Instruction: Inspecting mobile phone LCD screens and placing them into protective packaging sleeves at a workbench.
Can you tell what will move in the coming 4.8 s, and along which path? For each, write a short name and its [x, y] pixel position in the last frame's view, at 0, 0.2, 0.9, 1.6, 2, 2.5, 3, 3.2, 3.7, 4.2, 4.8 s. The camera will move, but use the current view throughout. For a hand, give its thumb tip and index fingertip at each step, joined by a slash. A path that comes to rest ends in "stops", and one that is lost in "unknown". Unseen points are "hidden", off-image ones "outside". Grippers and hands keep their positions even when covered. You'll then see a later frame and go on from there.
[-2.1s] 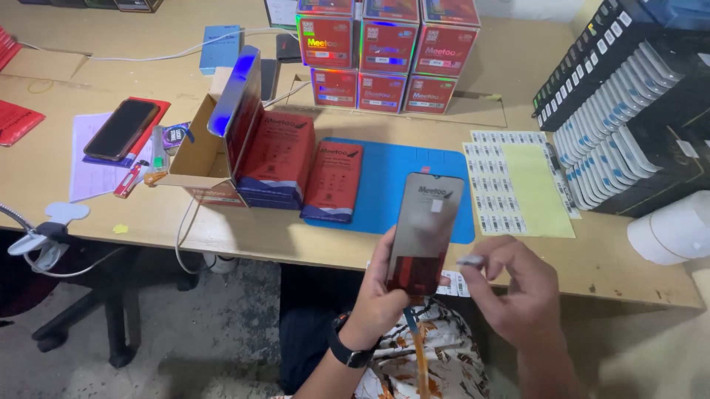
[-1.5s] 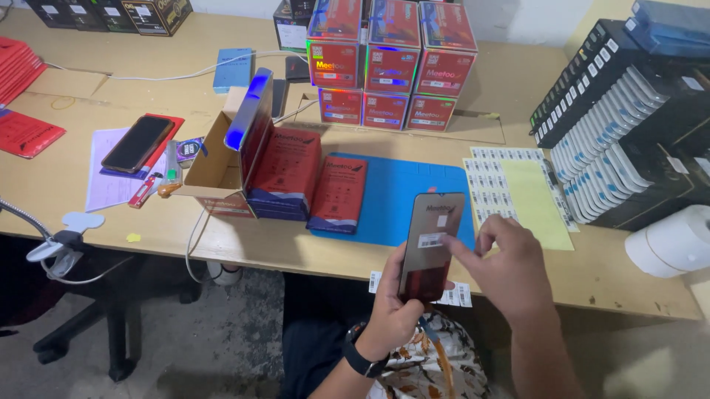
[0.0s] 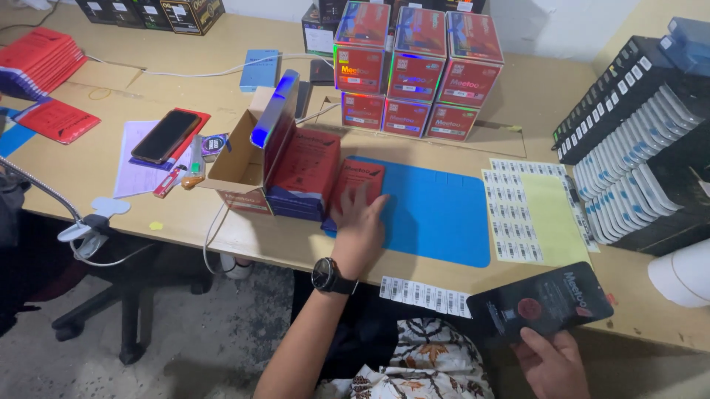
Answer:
phone LCD screen: [540, 303] [541, 300] [579, 287] [523, 279] [488, 277] hidden hidden hidden hidden hidden hidden
red Meetoo packaging sleeve: [355, 191] [358, 199] [396, 224] [476, 311] [475, 300] [539, 263] [530, 252] [531, 251] [530, 247] [531, 250] [540, 250]
red Meetoo packaging sleeve: [306, 167] [306, 167] [306, 167] [306, 167] [306, 167] [306, 167] [327, 201] [411, 237] [469, 291] [432, 270] [460, 294]
left hand: [369, 222]/[387, 198] [361, 231]/[394, 213] [417, 251]/[410, 198] [481, 350]/[467, 260] [491, 339]/[457, 249] [339, 225]/[326, 192] [306, 236]/[313, 232] [374, 258]/[379, 254] [445, 313]/[430, 242] [416, 292]/[400, 246] [434, 304]/[430, 260]
right hand: [526, 326]/[532, 307] [529, 324]/[533, 314] [556, 314]/[561, 309] [517, 311]/[499, 304] [443, 374]/[448, 330] [554, 279]/[567, 262] [535, 274]/[563, 256] [526, 286]/[532, 263] [522, 310]/[531, 309] [511, 294]/[518, 264] [523, 310]/[514, 312]

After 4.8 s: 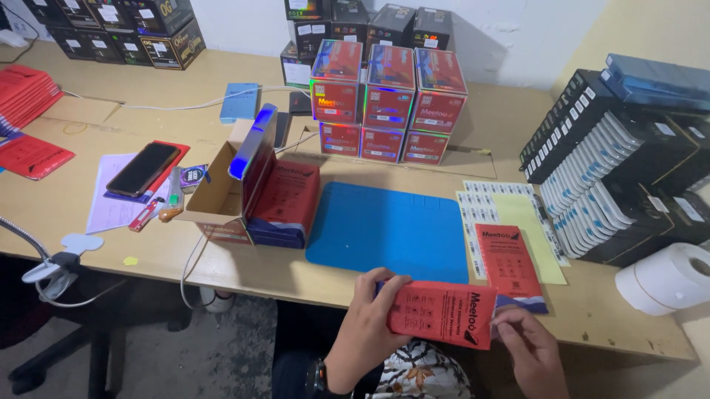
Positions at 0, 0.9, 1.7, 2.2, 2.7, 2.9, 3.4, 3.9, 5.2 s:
phone LCD screen: hidden [549, 285] [486, 336] [405, 221] [428, 251] [413, 243] [419, 251] [420, 251] [429, 263]
red Meetoo packaging sleeve: [438, 313] [359, 239] stops
left hand: [415, 324]/[408, 281] [372, 293]/[332, 249] [442, 347]/[474, 313] [393, 299]/[382, 210] [416, 324]/[409, 235] [399, 313]/[391, 228] [412, 320]/[399, 237] [416, 297]/[398, 244] [433, 307]/[429, 254]
right hand: [502, 325]/[493, 328] [581, 309]/[593, 307] [524, 310]/[518, 289] [455, 371]/[430, 339] [452, 363]/[416, 330] [426, 393]/[401, 364] [420, 378]/[414, 351] [430, 342]/[437, 302] [443, 332]/[444, 320]

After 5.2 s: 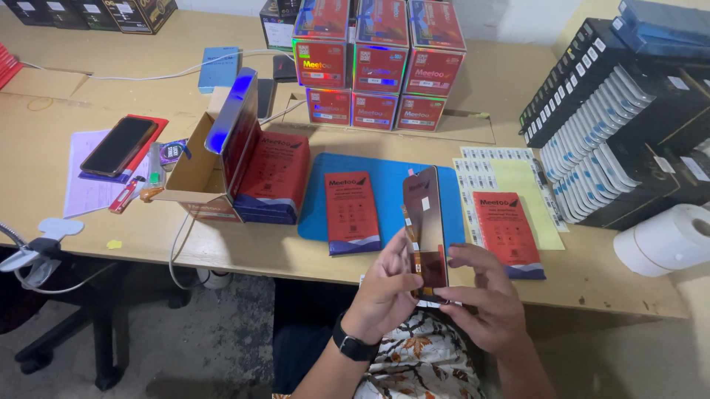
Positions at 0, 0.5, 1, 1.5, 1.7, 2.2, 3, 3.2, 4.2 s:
phone LCD screen: [425, 234] [449, 273] [470, 326] [459, 279] [433, 236] [451, 247] [415, 318] [413, 304] [457, 249]
left hand: [429, 279]/[425, 224] [436, 305]/[450, 257] [439, 340]/[467, 314] [435, 307]/[452, 256] [418, 274]/[417, 217] [446, 311]/[475, 280] [408, 280]/[408, 270] [404, 273]/[408, 246] [398, 268]/[406, 257]
right hand: [439, 304]/[440, 292] [460, 280]/[458, 284] [491, 255]/[466, 258] [489, 277]/[502, 241] [448, 252]/[472, 205] [456, 242]/[442, 226] [411, 313]/[400, 257] [411, 304]/[411, 251] [506, 231]/[501, 219]

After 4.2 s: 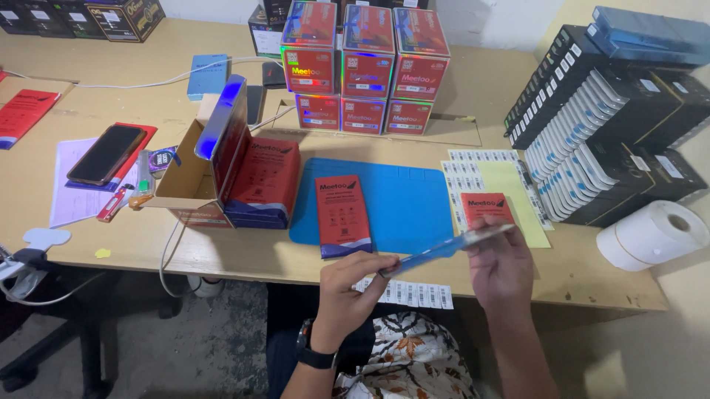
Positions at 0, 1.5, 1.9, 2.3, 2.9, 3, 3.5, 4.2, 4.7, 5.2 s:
phone LCD screen: [446, 250] [414, 241] [432, 256] [431, 267] [427, 278] [427, 280] [429, 280] [423, 266] [413, 219] [416, 224]
clear printed protective film: hidden [434, 331] [436, 256] [436, 267] [429, 278] [429, 280] [429, 277] [425, 265] [413, 222] [416, 227]
left hand: [390, 270]/[397, 260] [372, 275]/[389, 260] [378, 274]/[391, 282] [375, 267]/[354, 290] [371, 262]/[375, 279] [371, 262]/[374, 281] [372, 265]/[352, 294] [371, 261]/[371, 287] [401, 270]/[399, 259] [405, 276]/[398, 257]
right hand: [493, 232]/[488, 221] [475, 349]/[474, 343] [513, 257]/[511, 233] [505, 280]/[500, 274] [499, 291]/[494, 288] [500, 292]/[494, 288] [497, 271]/[493, 266] [512, 273]/[511, 267] [420, 307]/[391, 265] [456, 251]/[442, 228]

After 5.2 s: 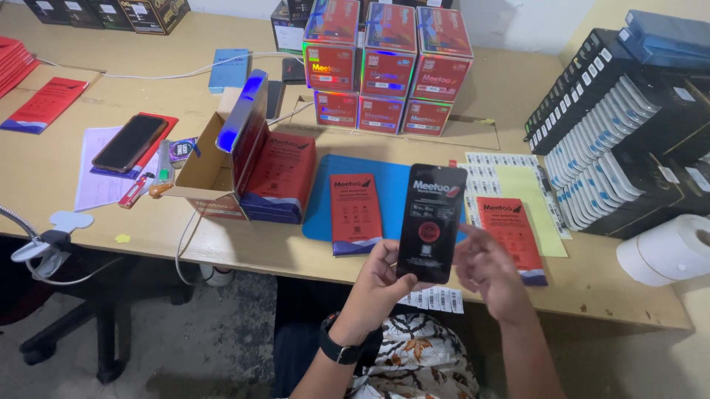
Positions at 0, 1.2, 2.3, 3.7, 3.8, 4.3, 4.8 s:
phone LCD screen: [430, 224] [443, 233] [436, 231] [388, 230] [408, 237] [424, 249] [412, 248]
clear printed protective film: [430, 226] [443, 235] [436, 233] hidden hidden hidden hidden
small white barcode sticker: hidden hidden hidden [493, 291] [473, 283] [421, 252] [410, 246]
left hand: [417, 275]/[410, 256] [429, 290]/[423, 270] [418, 276]/[404, 231] [386, 294]/[408, 245] [395, 308]/[422, 265] [410, 314]/[429, 270] [410, 307]/[427, 262]
right hand: [470, 253]/[456, 228] [450, 268]/[433, 255] [441, 268]/[431, 246] [517, 313]/[499, 310] [475, 298]/[493, 307] [417, 253]/[446, 272] [449, 243]/[483, 230]

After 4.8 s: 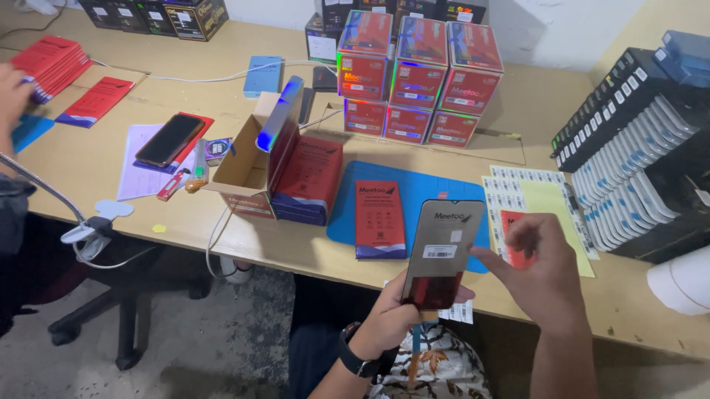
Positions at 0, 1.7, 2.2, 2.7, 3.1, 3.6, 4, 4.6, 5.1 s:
phone LCD screen: [442, 254] [531, 283] [580, 303] [601, 306] [580, 319] [506, 319] [467, 297] hidden hidden
red Meetoo packaging sleeve: [379, 219] [379, 219] [382, 205] [414, 250] [449, 338] [474, 336] [460, 317] [562, 264] [545, 255]
red Meetoo packaging sleeve: [309, 175] [309, 175] [309, 175] [309, 175] [309, 175] [309, 175] [309, 175] [315, 174] [330, 200]
clear printed protective film: hidden [531, 283] [580, 303] [601, 306] [580, 319] [509, 317] hidden hidden hidden
left hand: [436, 311]/[455, 269] [501, 348]/[501, 285] [419, 236]/[406, 200] [441, 277]/[433, 217] [468, 377]/[488, 308] [487, 363]/[485, 287] [485, 347]/[446, 261] [319, 211]/[322, 185] [302, 223]/[313, 211]
right hand: [477, 251]/[514, 241] [573, 310]/[545, 301] [568, 326]/[581, 300] [579, 326]/[584, 316] [567, 345]/[580, 321] [494, 349]/[494, 314] [440, 372]/[449, 331] [575, 290]/[593, 264] [525, 299]/[552, 259]

